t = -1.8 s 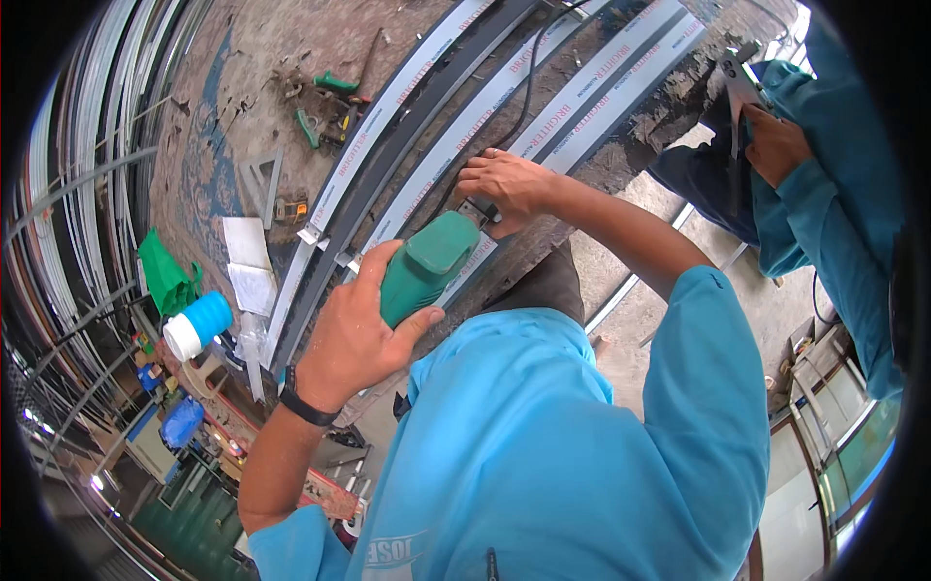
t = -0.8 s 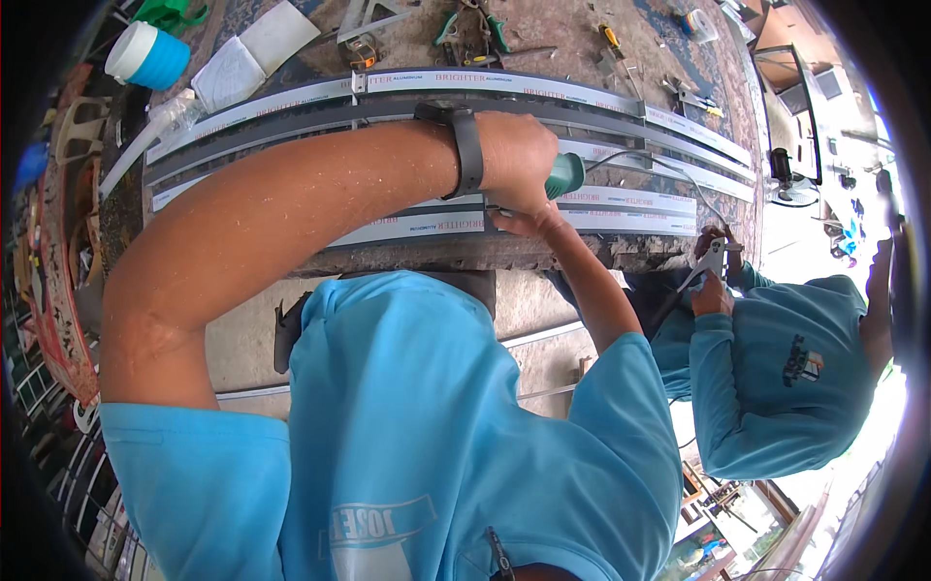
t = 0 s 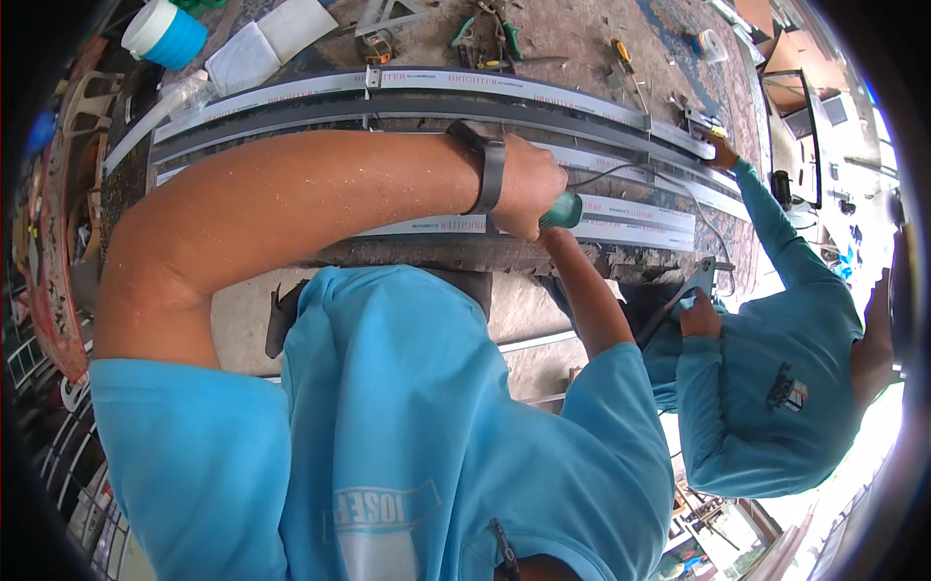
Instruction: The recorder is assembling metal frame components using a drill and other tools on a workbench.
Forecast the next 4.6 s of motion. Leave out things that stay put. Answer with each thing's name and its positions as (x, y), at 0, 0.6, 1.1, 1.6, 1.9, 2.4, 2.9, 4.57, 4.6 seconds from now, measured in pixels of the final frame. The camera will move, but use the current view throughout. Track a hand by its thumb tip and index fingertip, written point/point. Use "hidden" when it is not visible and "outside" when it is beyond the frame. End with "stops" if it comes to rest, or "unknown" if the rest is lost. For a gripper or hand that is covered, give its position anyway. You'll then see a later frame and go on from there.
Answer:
green corded electric drill: (560, 209) (563, 187) (564, 183) (578, 181) (398, 74) (262, 193) (266, 195) (294, 201) (295, 201)
left hand: (527, 236)/(546, 192) (531, 216)/(534, 172) (535, 214)/(534, 169) (542, 206)/(547, 160) (355, 75)/(370, 77) (230, 224)/(264, 220) (241, 229)/(273, 223) (274, 240)/(304, 226) (275, 239)/(305, 226)
right hand: (496, 223)/(495, 193) (494, 221)/(495, 198) (497, 221)/(497, 200) (496, 228)/(499, 189) (494, 225)/(494, 187) (490, 232)/(491, 190) (487, 233)/(491, 192) (541, 234)/(544, 199) (532, 237)/(534, 202)

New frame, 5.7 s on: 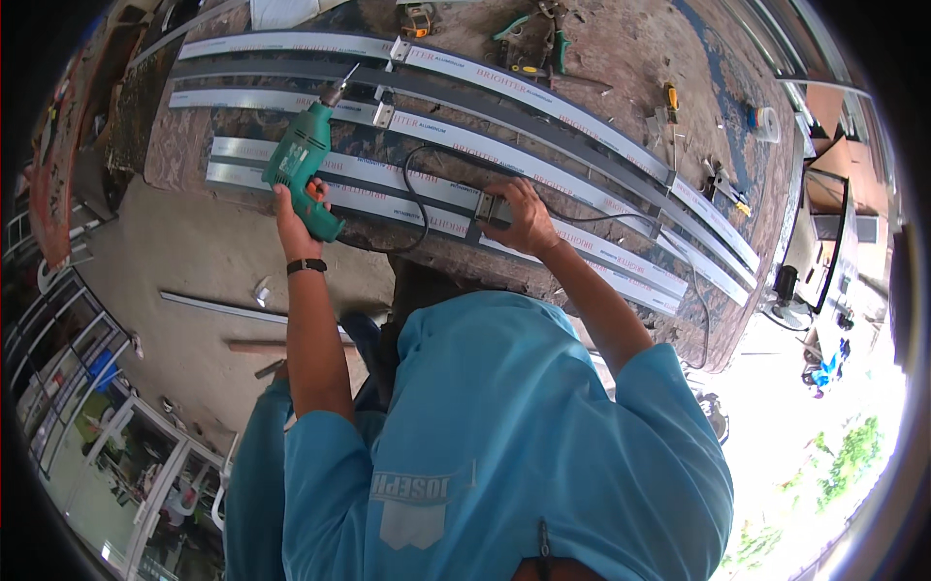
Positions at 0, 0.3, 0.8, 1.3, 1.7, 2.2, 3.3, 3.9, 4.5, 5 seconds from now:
green corded electric drill: (301, 154) (301, 155) (300, 155) (294, 153) (290, 151) (295, 151) (297, 148) (317, 137) (309, 141) (309, 141)
left hand: (275, 187)/(305, 176) (275, 188)/(306, 176) (274, 189)/(305, 177) (265, 186)/(298, 179) (261, 182)/(292, 175) (266, 184)/(295, 175) (287, 174)/(300, 178) (309, 169)/(293, 160) (470, 202)/(480, 207) (464, 197)/(477, 206)

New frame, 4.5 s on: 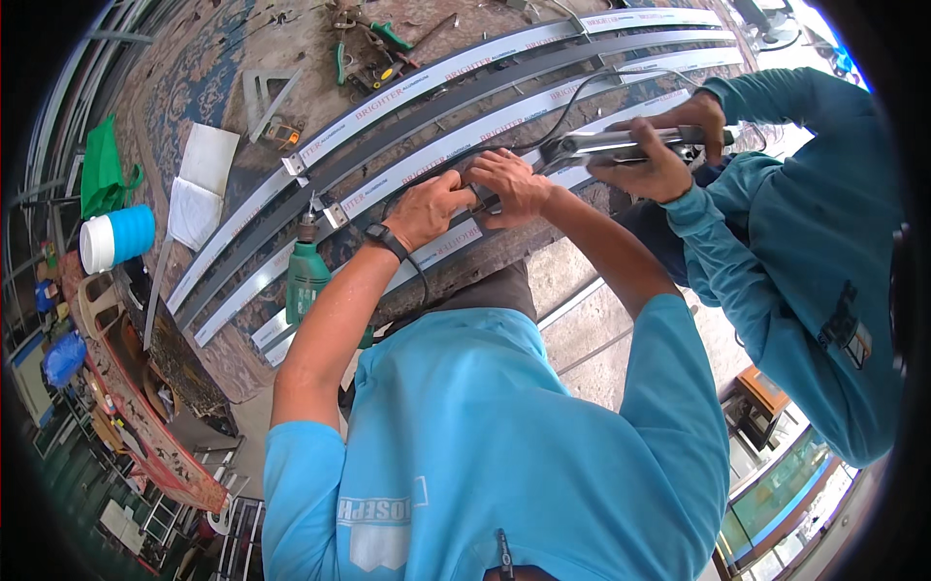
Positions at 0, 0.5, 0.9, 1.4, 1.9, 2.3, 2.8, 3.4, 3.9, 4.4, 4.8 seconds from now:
left hand: (460, 206)/(470, 202) (453, 206)/(469, 204) (465, 207)/(455, 186) (461, 206)/(458, 183) (462, 205)/(463, 182) (468, 193)/(468, 182) (473, 190)/(474, 184) (470, 193)/(473, 185) (471, 185)/(473, 177) (409, 215)/(389, 183) (328, 313)/(317, 308)
right hand: (490, 217)/(468, 181) (490, 220)/(468, 181) (489, 219)/(470, 179) (491, 216)/(471, 182) (498, 218)/(483, 163) (494, 217)/(507, 182) (504, 213)/(511, 183) (497, 214)/(509, 184) (503, 217)/(519, 198) (482, 220)/(483, 175) (469, 222)/(445, 192)

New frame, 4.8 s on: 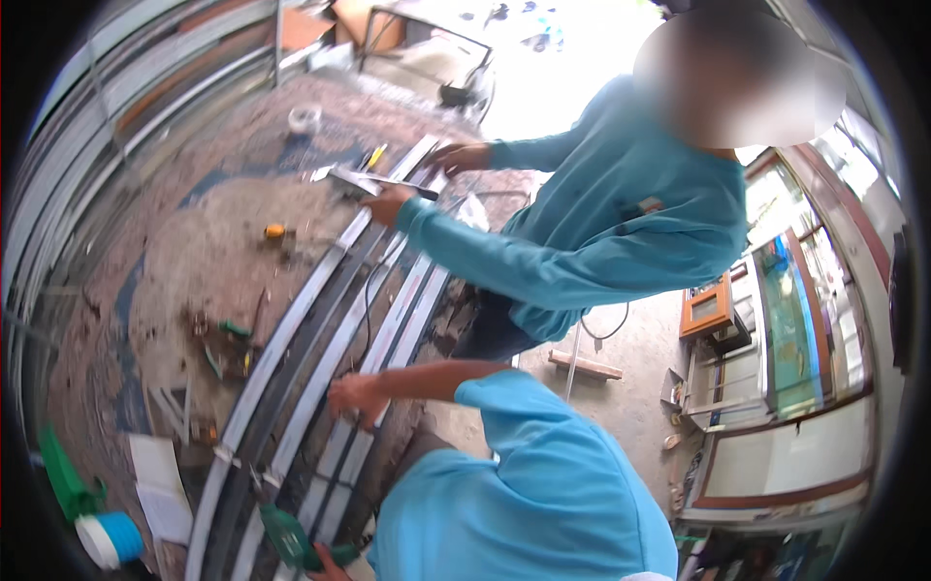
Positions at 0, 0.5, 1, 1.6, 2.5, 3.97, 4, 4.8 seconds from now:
green corded electric drill: (289, 537) (279, 532) (282, 491) (322, 439) (328, 422) (325, 423) (314, 426) (268, 457)
left hand: (313, 546)/(303, 548) (299, 553)/(306, 547) (298, 527)/(265, 517) (334, 479)/(286, 445) (331, 460)/(292, 417) (326, 462)/(286, 413) (319, 470)/(275, 419) (290, 492)/(245, 462)
right hand: (366, 427)/(336, 416) (372, 413)/(347, 397) (371, 416)/(346, 399) (367, 422)/(340, 403) (366, 421)/(340, 403) (369, 421)/(340, 404) (371, 421)/(341, 403) (358, 422)/(359, 401)

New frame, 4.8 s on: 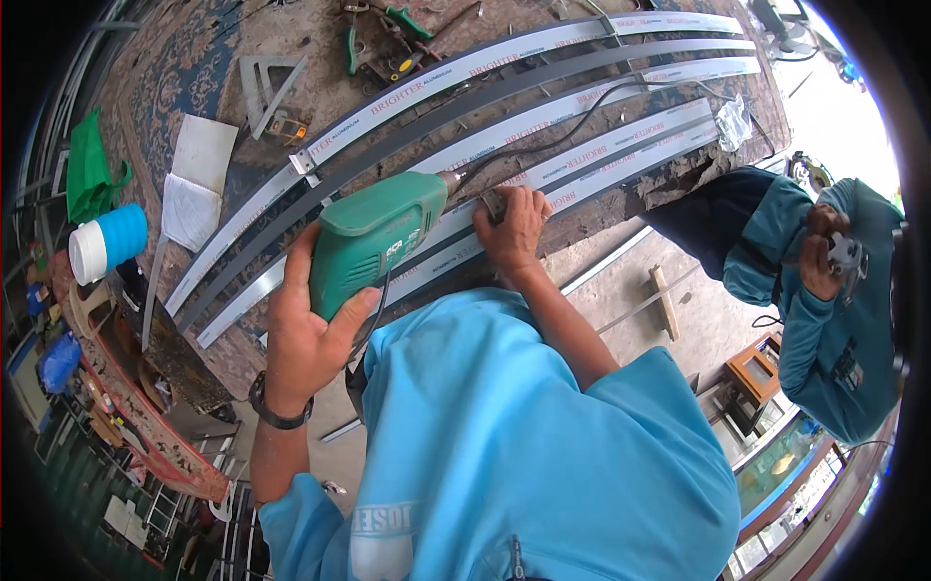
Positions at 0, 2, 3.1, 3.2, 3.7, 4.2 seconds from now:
green corded electric drill: (372, 235) (461, 212) (471, 209) (476, 212) (481, 209) (234, 257)
left hand: (371, 291)/(325, 220) (446, 251)/(444, 169) (455, 251)/(454, 170) (456, 250)/(458, 172) (456, 251)/(467, 171) (237, 304)/(253, 282)

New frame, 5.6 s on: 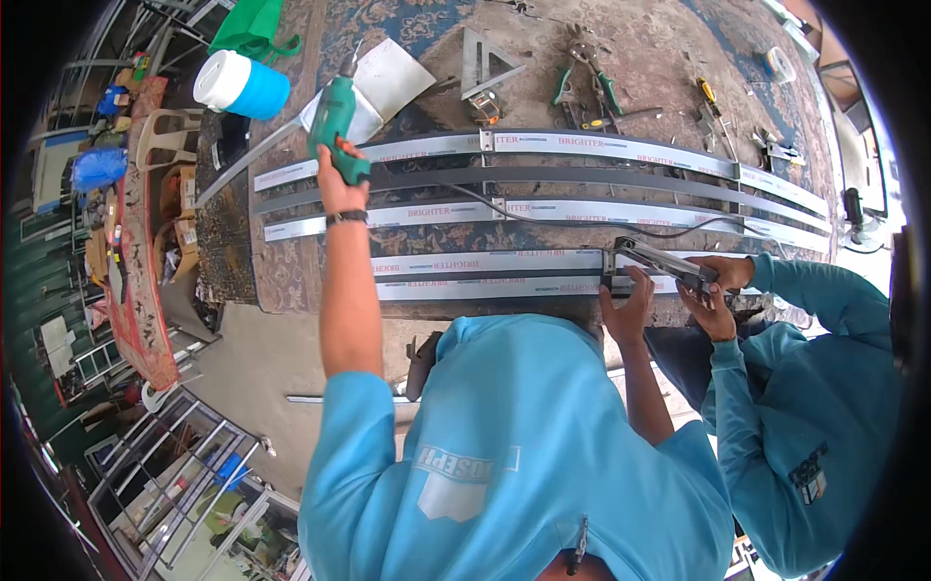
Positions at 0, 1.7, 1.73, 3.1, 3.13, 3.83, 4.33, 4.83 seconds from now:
green corded electric drill: (333, 119) (367, 103) stops
short square aluminium tube piece: (611, 266) (590, 255) (589, 255) (580, 234) (573, 237) (586, 242) (572, 288) (573, 288)
left hand: (321, 145)/(339, 142) (594, 265)/(600, 242) (594, 266)/(600, 241) (579, 245)/(582, 220) (576, 246)/(579, 220) (594, 261)/(594, 228) (571, 305)/(575, 275) (571, 302)/(572, 273)
right hand: (606, 290)/(629, 269) (595, 268)/(603, 259) (595, 268)/(603, 259) (579, 252)/(588, 233) (575, 254)/(583, 236) (620, 339)/(635, 325) (625, 294)/(632, 264) (624, 296)/(635, 265)

